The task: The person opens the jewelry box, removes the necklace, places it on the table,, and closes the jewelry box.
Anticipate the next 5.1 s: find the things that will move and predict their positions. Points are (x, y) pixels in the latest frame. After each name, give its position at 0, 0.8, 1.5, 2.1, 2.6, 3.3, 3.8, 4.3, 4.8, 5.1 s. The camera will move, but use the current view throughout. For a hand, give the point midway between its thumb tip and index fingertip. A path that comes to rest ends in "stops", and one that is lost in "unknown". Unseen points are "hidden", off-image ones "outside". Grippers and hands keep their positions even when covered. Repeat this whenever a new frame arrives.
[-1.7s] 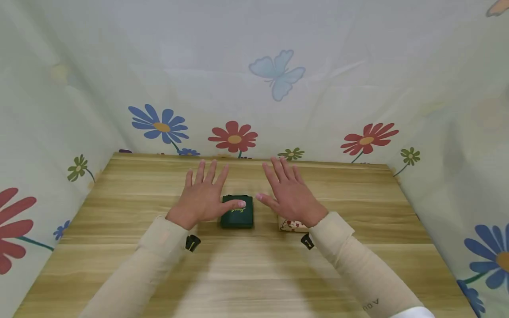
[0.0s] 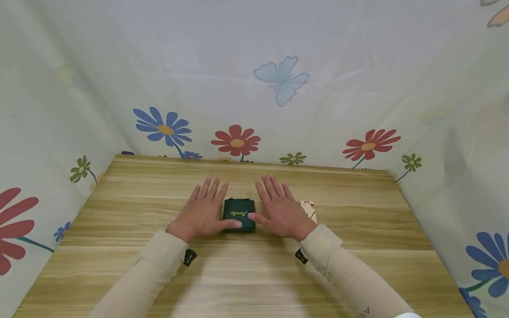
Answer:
left hand: (229, 201) (225, 213) (228, 214) (229, 214) (229, 215) (229, 215) (230, 214) (229, 211) (228, 209) (227, 207)
right hand: (248, 197) (242, 208) (240, 214) unknown

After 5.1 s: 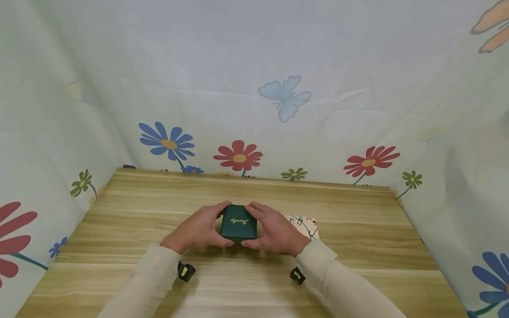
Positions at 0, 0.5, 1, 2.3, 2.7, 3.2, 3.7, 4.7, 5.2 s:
green jewelry box lid with gold lettering: (239, 222) (240, 218) (241, 215) (243, 212) (244, 211) (245, 208) (245, 207) (246, 206) (249, 206)
green jewelry box base with silver necklace: (239, 237) (240, 234) (240, 231) (242, 229) (242, 228) (243, 227) (241, 226) (239, 225) (235, 221)
left hand: (229, 221) (230, 216) (230, 213) (233, 209) (234, 208) (234, 207) (233, 208) (231, 212) (230, 212)
right hand: (239, 222) (240, 220) (241, 217) (243, 214) (243, 214) (244, 212) (244, 211) (247, 209) (248, 209)

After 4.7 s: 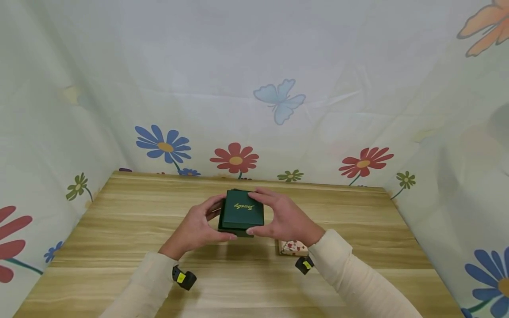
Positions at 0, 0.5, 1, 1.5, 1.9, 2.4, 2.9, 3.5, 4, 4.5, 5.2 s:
green jewelry box lid with gold lettering: (243, 208) (246, 208) (248, 208) (250, 209) (252, 209) (253, 209) (254, 212) (255, 212) stops
green jewelry box base with silver necklace: (236, 226) (232, 223) (229, 219) (225, 218) (221, 216) (216, 217) (210, 217) (204, 217) (200, 218) (198, 219) (195, 218)
left hand: (228, 213) (227, 214) (224, 214) (219, 215) (215, 215) (210, 215) (205, 216) (199, 216) (196, 215) (193, 217) (190, 216)
right hand: (244, 211) (245, 210) (248, 210) (250, 211) (251, 212) (252, 212) (253, 214) stops

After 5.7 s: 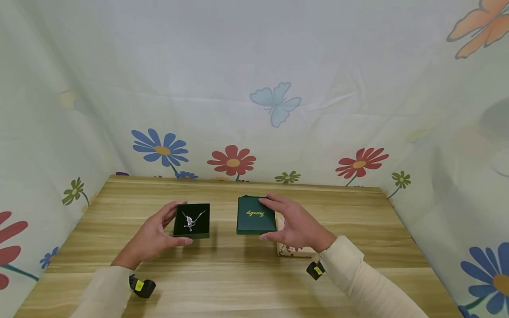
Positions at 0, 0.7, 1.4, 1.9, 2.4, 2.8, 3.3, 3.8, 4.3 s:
green jewelry box base with silver necklace: (192, 221) (190, 223) (189, 226) (188, 228) (188, 229) stops
left hand: (186, 219) (184, 221) (183, 224) (182, 225) stops

